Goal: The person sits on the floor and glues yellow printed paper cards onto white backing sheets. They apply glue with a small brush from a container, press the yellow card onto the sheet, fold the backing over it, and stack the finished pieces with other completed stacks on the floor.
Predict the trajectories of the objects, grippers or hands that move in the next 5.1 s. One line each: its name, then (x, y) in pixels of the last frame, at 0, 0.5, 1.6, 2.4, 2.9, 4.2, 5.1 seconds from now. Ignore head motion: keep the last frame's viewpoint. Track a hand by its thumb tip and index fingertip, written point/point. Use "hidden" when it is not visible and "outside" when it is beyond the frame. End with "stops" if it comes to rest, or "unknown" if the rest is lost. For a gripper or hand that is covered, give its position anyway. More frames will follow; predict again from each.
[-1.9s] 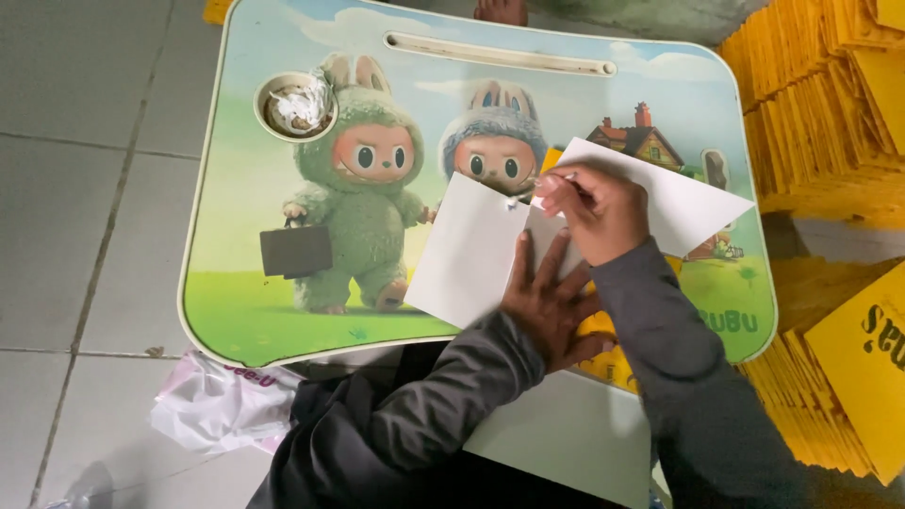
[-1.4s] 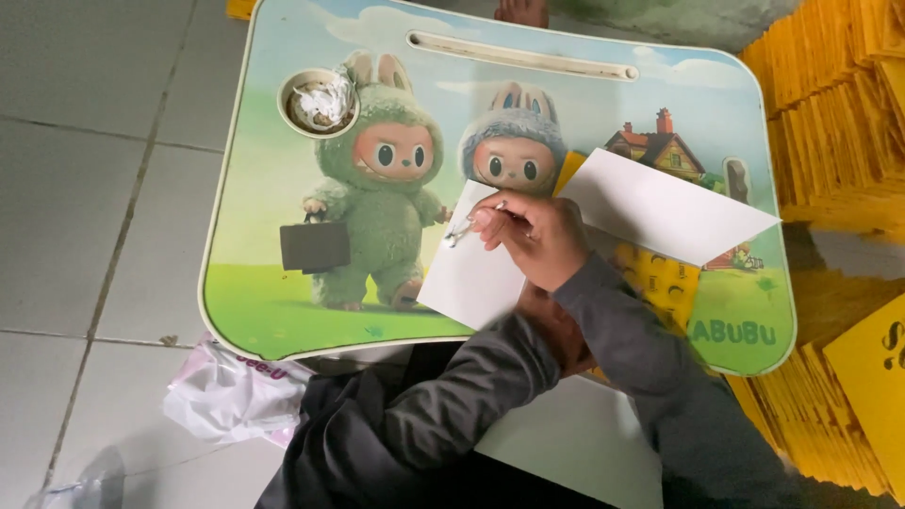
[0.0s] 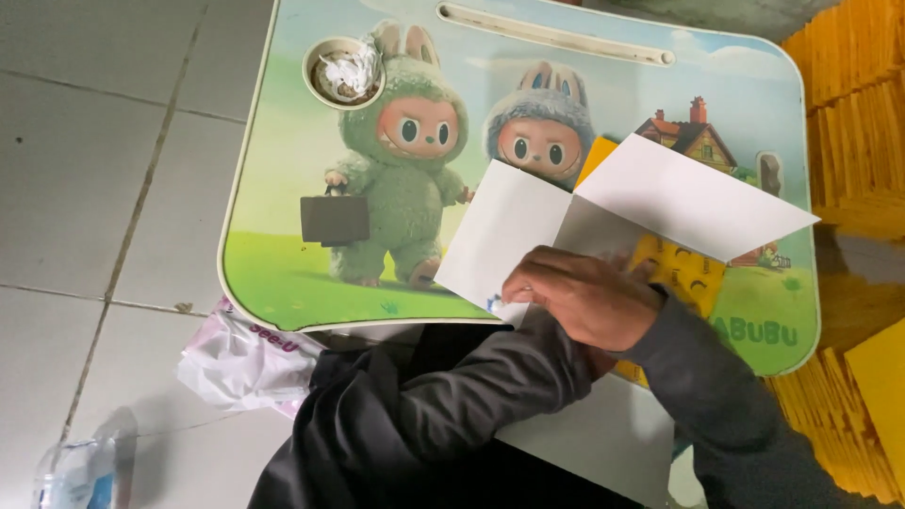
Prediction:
yellow and white folding card: (622, 271) (622, 271) (622, 271) (622, 271) (622, 271) (617, 312) (632, 326)
small glue brush: (518, 297) (520, 300) (555, 188) (501, 263) (535, 300) (693, 244) (723, 256)
left hand: (609, 235)/(553, 242) (635, 290)/(603, 254) (656, 343)/(654, 314) (654, 301)/(648, 313) (643, 308)/(636, 315) (397, 178)/(450, 177) (561, 299)/(562, 248)
right hand: (520, 288)/(518, 297) (538, 288)/(523, 306) (568, 183)/(555, 178) (536, 265)/(515, 254) (579, 287)/(552, 297) (684, 267)/(675, 270) (713, 272)/(702, 269)

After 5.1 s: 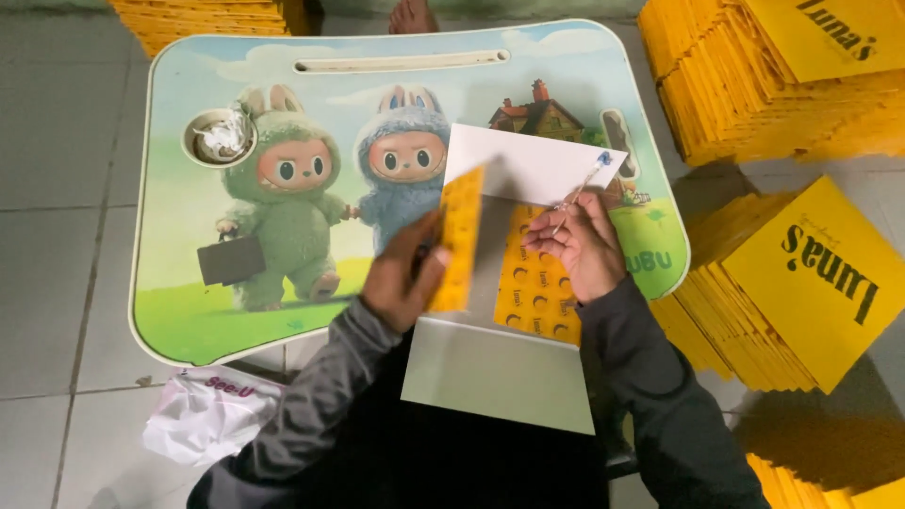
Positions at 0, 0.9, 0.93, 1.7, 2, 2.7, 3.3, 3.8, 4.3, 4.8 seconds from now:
yellow and white folding card: (516, 269) (499, 260) (500, 259) (508, 256) (503, 256) (509, 261) (513, 256) (513, 256) (513, 256) (502, 263)
small glue brush: (580, 191) (561, 243) (584, 234) (546, 198) (524, 218) (582, 291) (678, 401) (684, 405) (680, 430) (698, 325)
left hand: (444, 259)/(436, 217) (377, 234)/(432, 232) (380, 236)/(434, 232) (504, 264)/(501, 211) (504, 261)/(499, 210) (514, 307)/(516, 222) (517, 322)/(504, 220) (519, 315)/(517, 222) (529, 296)/(526, 228) (545, 239)/(547, 202)
right hand: (577, 207)/(568, 206) (574, 251)/(548, 242) (590, 244)/(568, 238) (555, 217)/(544, 220) (534, 233)/(524, 239) (590, 315)/(576, 312) (686, 420)/(686, 409) (696, 420)/(698, 413) (697, 446)/(695, 436) (718, 347)/(722, 337)

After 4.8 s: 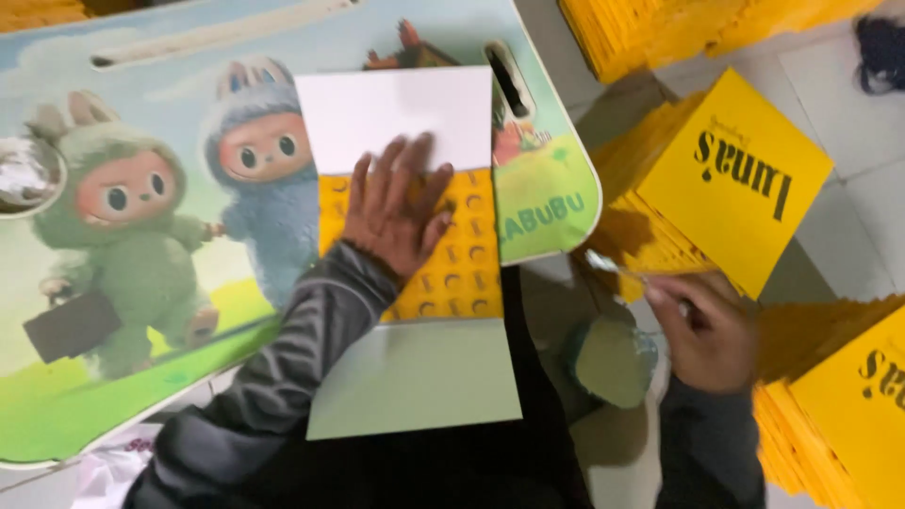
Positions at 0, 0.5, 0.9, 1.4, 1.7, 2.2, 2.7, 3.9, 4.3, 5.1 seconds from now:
small glue brush: (629, 274) (514, 131) (520, 146) (511, 100) (518, 150) (428, 85) (412, 86) (465, 86) (440, 96) (625, 329)
right hand: (652, 295)/(654, 283) (531, 144)/(524, 134) (542, 168)/(529, 158) (529, 113)/(517, 105) (541, 169)/(528, 159) (447, 90)/(437, 86) (423, 89)/(414, 84) (489, 86)/(474, 87) (454, 96)/(442, 93) (635, 343)/(633, 334)

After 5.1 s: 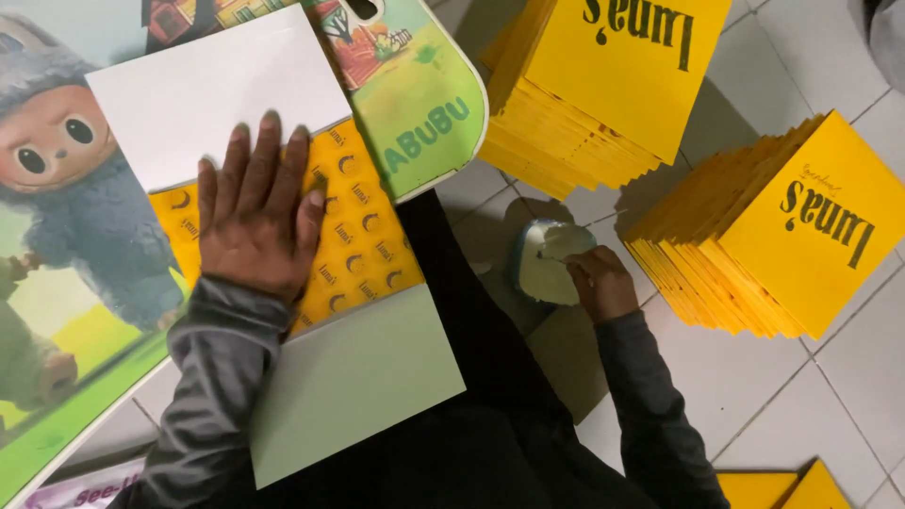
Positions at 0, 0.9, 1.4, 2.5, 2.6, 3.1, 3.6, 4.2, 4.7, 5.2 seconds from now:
yellow and white folding card: (287, 238) (287, 238) (305, 256) (306, 251) (306, 251) (306, 251) (306, 251) (306, 251) (322, 242) (322, 220)
small glue brush: (561, 259) (580, 304) (269, 103) (195, 126) (201, 152) (193, 76) (288, 43) (387, 203) (397, 232) (463, 133)
left hand: (317, 194)/(298, 131) (316, 206)/(294, 139) (340, 208)/(314, 146) (341, 200)/(325, 158) (333, 203)/(316, 161) (337, 202)/(321, 153) (335, 206)/(318, 147) (331, 196)/(319, 169) outside/(282, 48) (336, 198)/(325, 154)
right hand: (573, 271)/(569, 262) (591, 307)/(587, 301) (301, 106)/(292, 92) (217, 103)/(204, 116) (225, 134)/(213, 140) (227, 74)/(210, 69) (311, 47)/(310, 46) (406, 220)/(399, 217) (423, 237)/(426, 246) (467, 162)/(455, 146)

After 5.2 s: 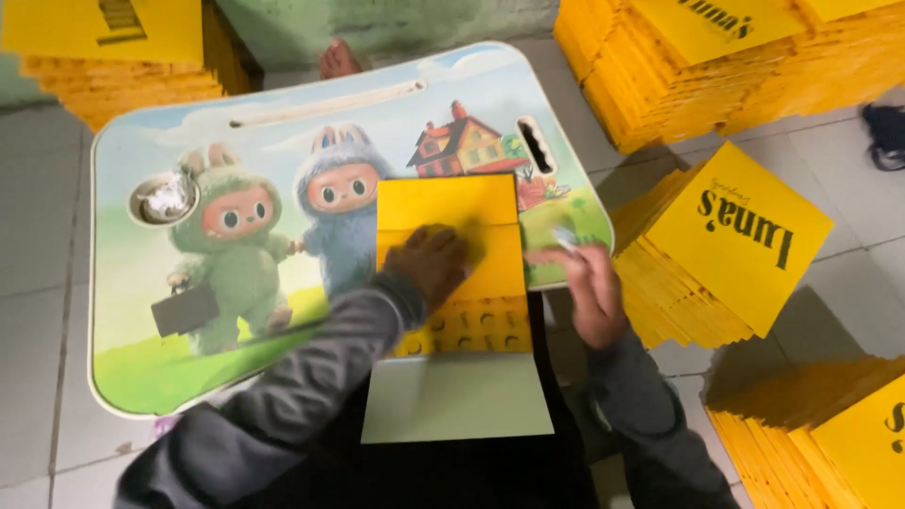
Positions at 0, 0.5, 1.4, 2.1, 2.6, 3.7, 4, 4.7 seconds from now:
yellow and white folding card: (452, 286) (449, 300) (440, 256) (423, 256) stops
small glue brush: (571, 245) (502, 274) (576, 261) (638, 392) (642, 398) (535, 308) (556, 357) (553, 349)
left hand: (465, 274)/(466, 244) (464, 298)/(454, 248) (453, 255)/(442, 217) (490, 284)/(469, 227) (488, 287)/(466, 226) (481, 326)/(461, 232) stops
right hand: (570, 263)/(563, 252) (517, 281)/(513, 280) (575, 271)/(576, 267) (649, 400)/(650, 394) (654, 406)/(657, 402) (557, 311)/(549, 300) (581, 360)/(569, 347) (582, 353)/(565, 343)

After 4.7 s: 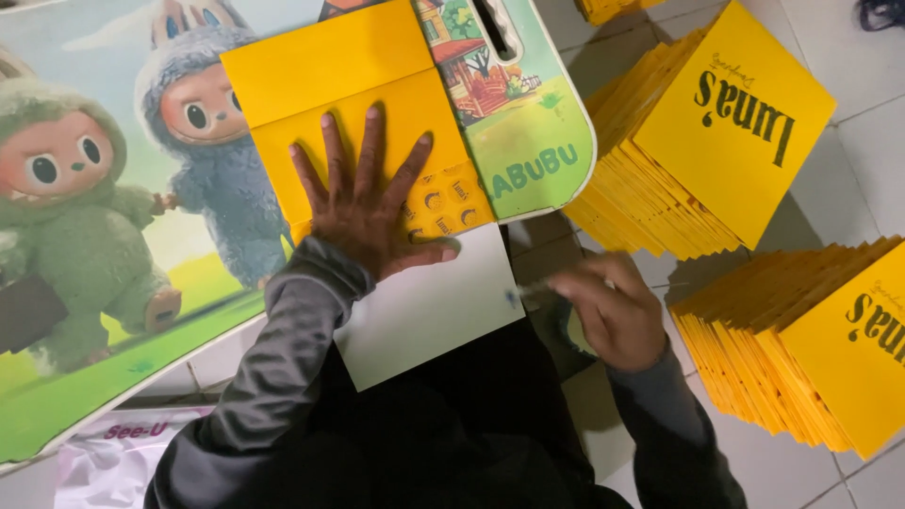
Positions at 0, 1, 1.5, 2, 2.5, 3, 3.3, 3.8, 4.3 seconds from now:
yellow and white folding card: (375, 177) (380, 140) stops
small glue brush: (537, 288) (520, 291) (507, 305) (523, 277) (542, 277) (560, 281) (636, 302) (607, 307) (609, 335)
left hand: (458, 256)/(427, 140) (472, 204)/(421, 96) (474, 201)/(422, 94) (473, 203)/(423, 95) (474, 203)/(424, 98) (469, 199)/(414, 91) (470, 200)/(415, 91) (491, 194)/(415, 79) (474, 205)/(415, 84)
right hand: (570, 291)/(553, 282) (540, 312)/(536, 294) (523, 321)/(520, 308) (540, 291)/(544, 284) (561, 295)/(560, 289) (576, 304)/(585, 292) (648, 318)/(650, 310) (614, 313)/(618, 311) (628, 343)/(628, 337)

